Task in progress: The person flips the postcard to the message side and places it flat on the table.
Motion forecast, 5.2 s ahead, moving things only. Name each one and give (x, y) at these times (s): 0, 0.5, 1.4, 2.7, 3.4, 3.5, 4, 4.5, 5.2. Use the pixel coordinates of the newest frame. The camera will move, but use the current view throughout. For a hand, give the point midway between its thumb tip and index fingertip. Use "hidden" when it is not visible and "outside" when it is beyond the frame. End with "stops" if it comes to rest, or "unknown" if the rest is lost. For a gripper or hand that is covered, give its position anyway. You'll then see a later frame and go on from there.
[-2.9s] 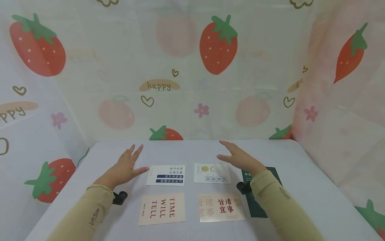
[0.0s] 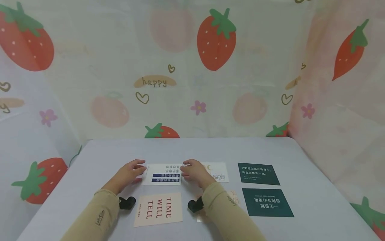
white postcard with blue stripes: (161, 174) (161, 174) (162, 174) (166, 170) (167, 167) (167, 167) (166, 165) stops

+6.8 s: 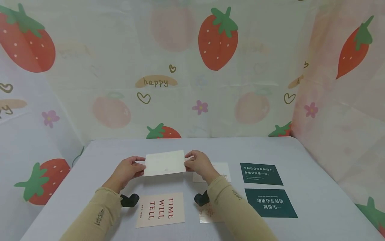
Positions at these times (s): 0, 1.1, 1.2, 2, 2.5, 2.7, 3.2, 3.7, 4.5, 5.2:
white postcard with blue stripes: (165, 163) (163, 171) (163, 173) stops
left hand: (147, 160) (146, 169) (146, 171) (145, 171) (145, 170) (146, 170) (146, 170) (147, 167) (152, 162) (163, 160)
right hand: (183, 158) (181, 167) (181, 168) (181, 170) (182, 171) (183, 171) (185, 169) (188, 165) (200, 160) (212, 159)

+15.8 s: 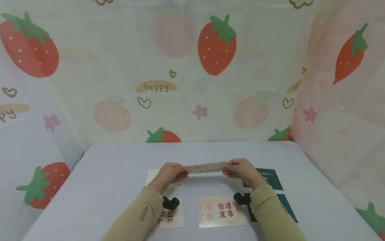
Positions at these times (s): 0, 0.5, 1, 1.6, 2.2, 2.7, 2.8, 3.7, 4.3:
white postcard with gold sun and moon: (206, 168) (205, 170) (206, 173) (206, 172) (207, 173) (207, 173) (207, 173) (206, 176) (207, 177)

